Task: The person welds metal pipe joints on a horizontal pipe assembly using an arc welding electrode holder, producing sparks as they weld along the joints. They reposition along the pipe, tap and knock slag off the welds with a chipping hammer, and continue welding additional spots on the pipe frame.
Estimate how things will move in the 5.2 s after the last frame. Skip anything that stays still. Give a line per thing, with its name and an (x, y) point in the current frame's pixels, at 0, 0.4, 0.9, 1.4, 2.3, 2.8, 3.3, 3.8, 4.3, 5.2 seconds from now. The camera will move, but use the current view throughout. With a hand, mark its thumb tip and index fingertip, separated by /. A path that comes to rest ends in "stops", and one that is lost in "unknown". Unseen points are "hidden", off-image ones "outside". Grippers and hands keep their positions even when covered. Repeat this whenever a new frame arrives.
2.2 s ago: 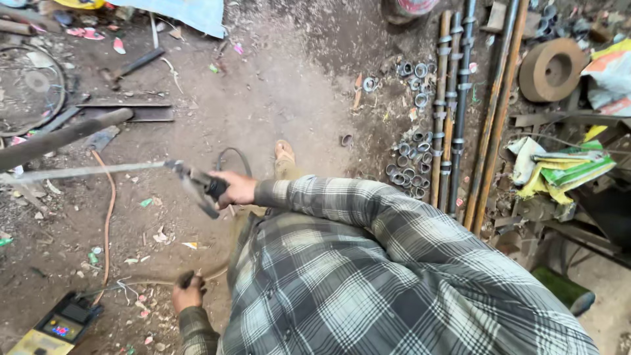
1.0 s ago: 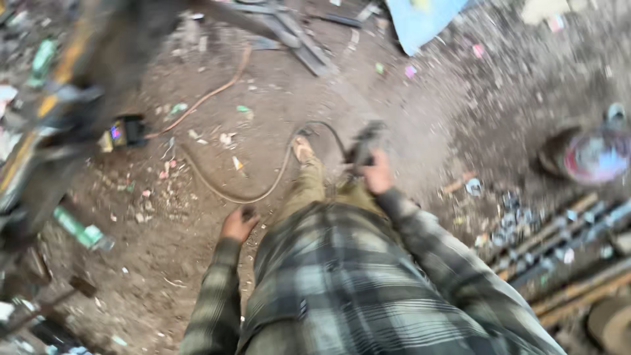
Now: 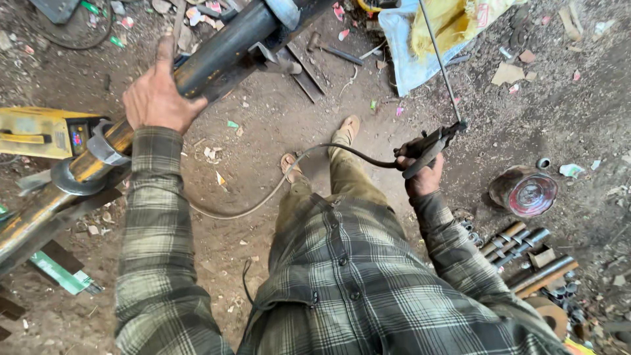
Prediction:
welding electrode holder with rod: (428, 148) (432, 125) (432, 166) (408, 178) (405, 159) (400, 151) (435, 142) outside outside outside
small dark welding glass: (178, 61) (157, 38) hidden hidden hidden hidden hidden hidden hidden hidden
left hand: (206, 101)/(163, 32) (224, 84)/(165, 9) (258, 53)/(245, 51) (263, 57)/(230, 44) (266, 38)/(251, 38) (252, 40)/(235, 37) (263, 34)/(239, 8) (203, 86)/(164, 46) (197, 80)/(154, 41) (199, 84)/(160, 50)
right hand: (404, 161)/(411, 146) (407, 143)/(413, 130) (411, 176)/(422, 156) (404, 197)/(413, 171) (397, 177)/(405, 147) (392, 171)/(400, 140) (431, 154)/(434, 123) (469, 23)/outside outside outside

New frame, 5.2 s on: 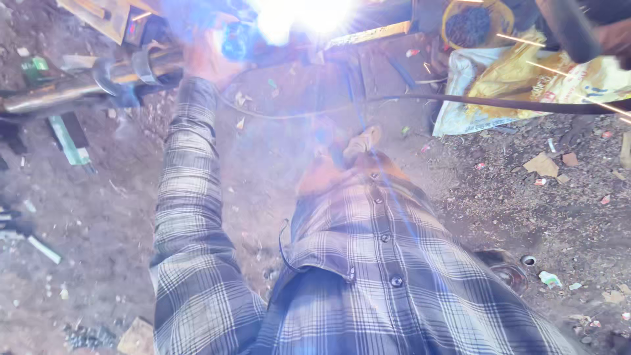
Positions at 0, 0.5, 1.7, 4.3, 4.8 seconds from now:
welding electrode holder with rod: (572, 25) (450, 162) (453, 150) (269, 200) (295, 192)
small dark welding glass: hidden hidden (285, 188) outside (25, 137)
left hand: (255, 66)/(233, 23) (263, 47)/outside (296, 192)/(285, 183) outside (46, 141)/(45, 133)
right hand: (558, 51)/outside (436, 191)/(475, 143) (439, 173)/(465, 124) (263, 210)/(270, 189) (288, 204)/(305, 189)

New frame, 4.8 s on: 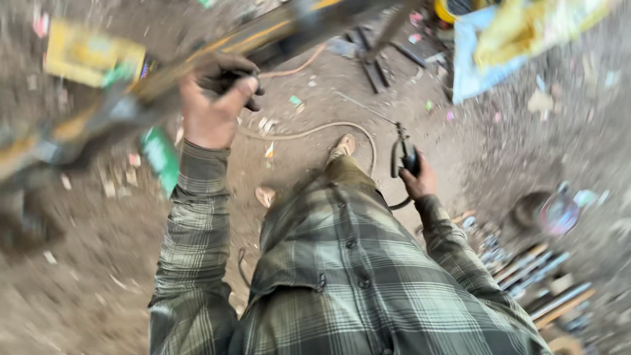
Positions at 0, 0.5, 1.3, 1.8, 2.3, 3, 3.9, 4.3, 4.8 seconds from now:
welding electrode holder with rod: (405, 155) (434, 155) (592, 115) outside outside outside stops
small dark welding glass: (225, 77) hidden hidden (356, 155) (370, 229) (365, 232) (365, 223) stops
left hand: (253, 76)/(251, 65) outside unknown
right hand: (401, 171)/(415, 146) (428, 169)/(442, 150) (584, 137)/(621, 99) (597, 23)/outside outside outside outside outside outside

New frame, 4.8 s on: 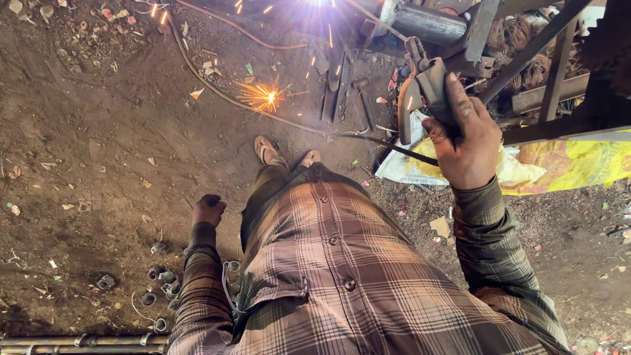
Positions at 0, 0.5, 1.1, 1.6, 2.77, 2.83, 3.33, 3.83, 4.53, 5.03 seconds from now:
welding electrode holder with rod: (426, 91) (422, 90) (423, 90) (424, 89) (333, 170) (315, 169) (227, 167) (210, 170) (181, 140) (164, 124)
left hand: (226, 201)/(221, 195) (222, 199)/(218, 194) (223, 201)/(220, 195) (226, 200)/(221, 194) outside outside outside unknown
right hand: (424, 121)/(450, 74) (421, 120)/(448, 72) (420, 121)/(449, 75) (421, 120)/(448, 74) (324, 187)/(348, 170) (307, 185)/(331, 169) (215, 180)/(242, 166) (193, 181)/(220, 167) (160, 156)/(190, 142) (140, 137)/(170, 124)

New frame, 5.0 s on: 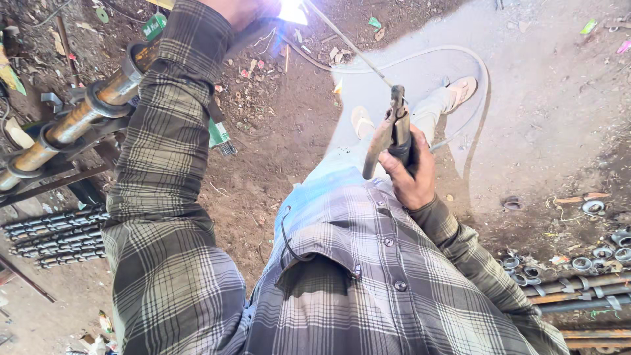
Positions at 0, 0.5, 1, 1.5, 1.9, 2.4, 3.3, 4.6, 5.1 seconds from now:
welding electrode holder with rod: (394, 131) (388, 132) (388, 132) (503, 92) outside outside outside (443, 27) (487, 26)
small dark welding glass: hidden hidden hidden hidden hidden hidden hidden (309, 214) (314, 177)
left hand: (258, 9)/(248, 18) (263, 7)/(250, 15) outside/(255, 1) outside (236, 42)/outside (242, 37)/(217, 5) unknown
right hand: (384, 157)/(398, 128) (378, 156)/(392, 124) (378, 154)/(393, 121) (483, 129)/(522, 90) outside outside outside (447, 60)/outside (479, 65)/outside

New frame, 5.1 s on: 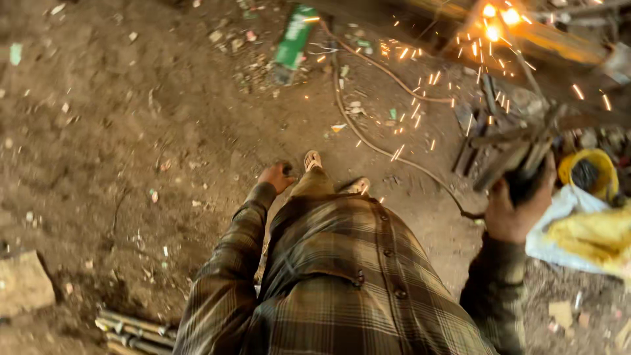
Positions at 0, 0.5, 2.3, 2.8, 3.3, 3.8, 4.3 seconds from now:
welding electrode holder with rod: (523, 163) (379, 168) (427, 214) (435, 240) (441, 171) (461, 111) (472, 91)
small dark welding glass: (286, 169) (201, 46) hidden hidden hidden outside hidden
small metal lug: hidden hidden hidden hidden (417, 20) outside hidden
left hand: (294, 177)/(289, 166) (209, 44)/(207, 38) unknown
right hand: (499, 178)/(539, 151) (370, 185)/(389, 168) (414, 223)/(437, 214) (420, 244)/(443, 231) (429, 190)/(471, 159) (448, 139)/(494, 97) (459, 122)/(501, 71)

